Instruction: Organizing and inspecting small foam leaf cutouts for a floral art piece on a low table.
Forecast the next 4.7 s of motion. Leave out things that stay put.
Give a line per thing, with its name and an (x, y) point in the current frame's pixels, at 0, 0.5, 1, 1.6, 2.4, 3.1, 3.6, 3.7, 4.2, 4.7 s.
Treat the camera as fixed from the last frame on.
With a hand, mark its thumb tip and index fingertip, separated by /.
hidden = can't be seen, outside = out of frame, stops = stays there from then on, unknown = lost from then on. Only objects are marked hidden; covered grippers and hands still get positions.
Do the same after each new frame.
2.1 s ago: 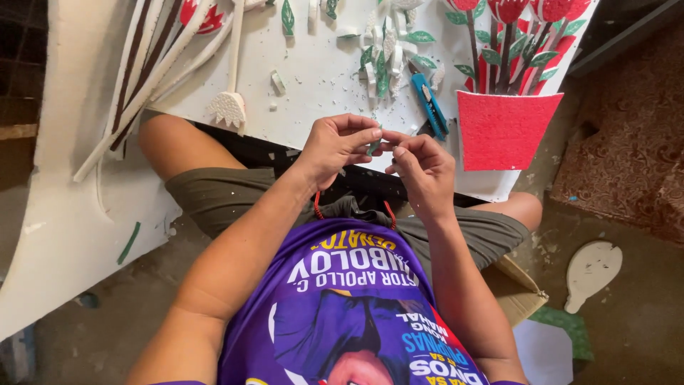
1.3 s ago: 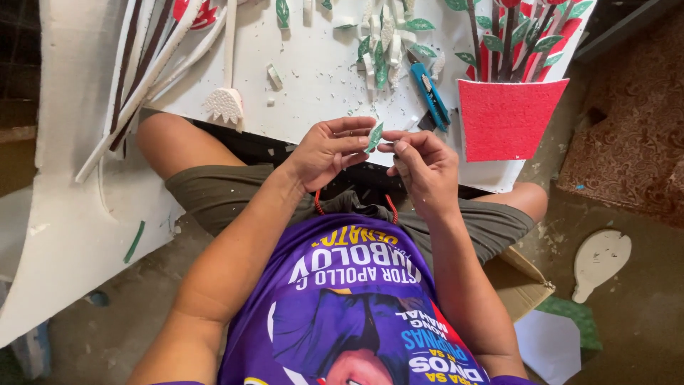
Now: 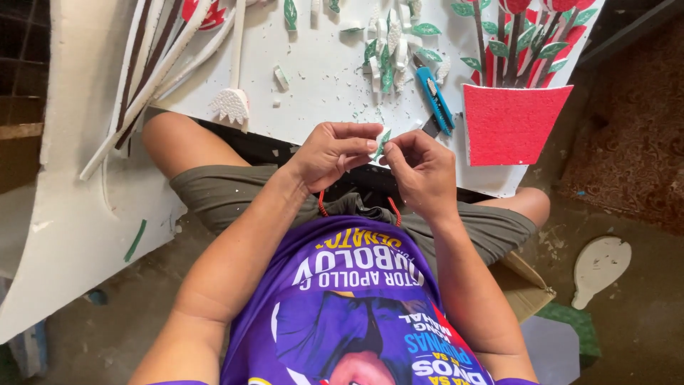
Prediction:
right hand: (388, 144)/(384, 149) (388, 146)/(384, 151) (390, 148)/(385, 152) (394, 143)/(387, 146) (391, 148)/(389, 152) (392, 145)/(386, 149) (392, 146)/(387, 149) (389, 147)/(385, 150) (394, 144)/(389, 147) (406, 139)/(402, 144)

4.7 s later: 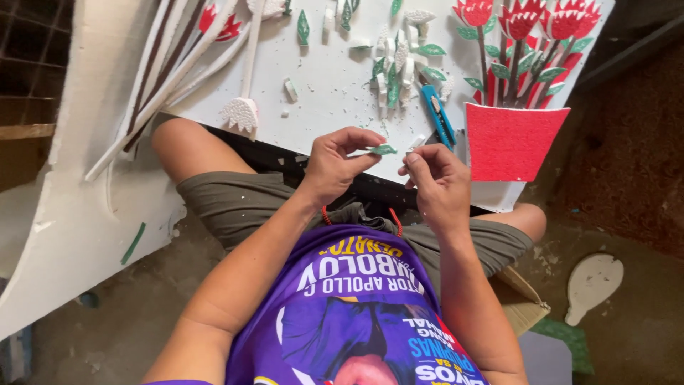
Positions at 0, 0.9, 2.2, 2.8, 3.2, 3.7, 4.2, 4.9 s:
green foam leaf cutout: (383, 150) (385, 155) (389, 156) (390, 155) (378, 149) (376, 138) (382, 145) (381, 133)
left hand: (383, 156)/(378, 141) (380, 163)/(372, 154) (380, 166)/(378, 159) (380, 164)/(378, 156) (382, 157)/(375, 143) (387, 147)/(379, 126) (381, 131)/(383, 122) (389, 140)/(383, 116)
right hand: (412, 154)/(408, 159) (393, 156)/(390, 162) (392, 162)/(388, 166) (395, 157)/(391, 163) (407, 152)/(403, 158) (399, 157)/(396, 162) (394, 164)/(391, 171) (391, 164)/(390, 172)

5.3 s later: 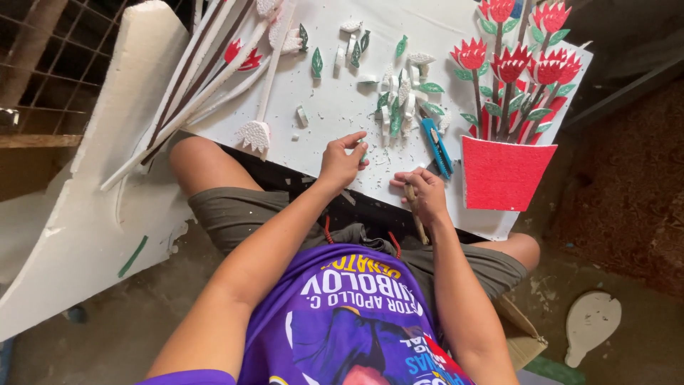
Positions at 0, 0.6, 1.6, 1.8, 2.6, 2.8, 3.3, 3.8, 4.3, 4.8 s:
green foam leaf cutout: (362, 153) (364, 116) stops
green foam leaf cutout: hidden hidden hidden (266, 146) (304, 127) (310, 124) (305, 142) (338, 142) (372, 142) (382, 166)
white foam flower with stem: (268, 79) (268, 79) (278, 61) (266, 57) (272, 61) stops
white-sided foam leaf cutout: (301, 117) (301, 117) (301, 117) (301, 117) (301, 117) (301, 117) (301, 117) (304, 93) (370, 79) (370, 79)
left hand: (365, 143)/(364, 132) (343, 136)/(350, 110) (266, 140)/(265, 100) (250, 132)/(249, 95) (305, 129)/(302, 117) (309, 127)/(311, 112) (319, 144)/(315, 133) (307, 100)/(299, 78) (374, 147)/(373, 130) (377, 168)/(384, 150)

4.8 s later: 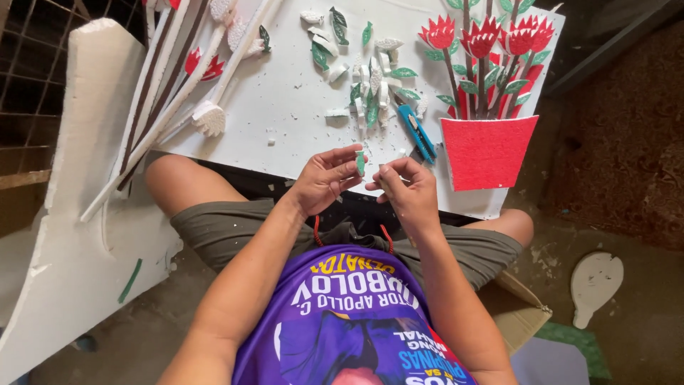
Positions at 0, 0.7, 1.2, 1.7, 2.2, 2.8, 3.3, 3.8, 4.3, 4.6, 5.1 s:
green foam leaf cutout: (360, 163) (364, 169) (365, 172) (366, 174) stops
left hand: (355, 165)/(360, 146) (359, 170)/(363, 152) (361, 172)/(364, 154) stops

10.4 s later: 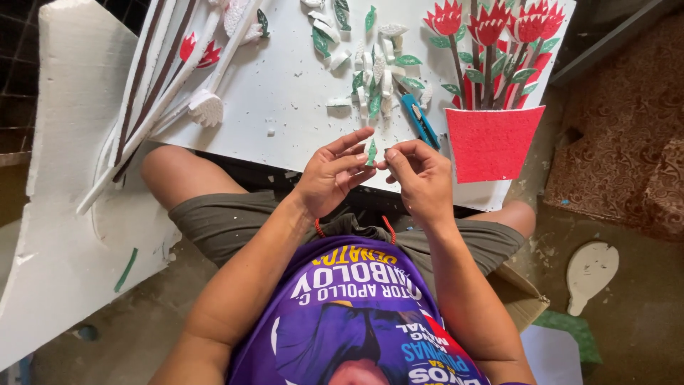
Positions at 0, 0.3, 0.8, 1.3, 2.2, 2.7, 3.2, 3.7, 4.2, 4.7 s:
right hand: (389, 150)/(385, 155) (386, 152)/(381, 158) (383, 154)/(380, 159) (381, 157)/(379, 163) (383, 159)/(380, 166) (383, 158)/(379, 164) (381, 162)/(376, 168) (386, 160)/(383, 166) (397, 147)/(392, 151) (392, 158)/(390, 163)

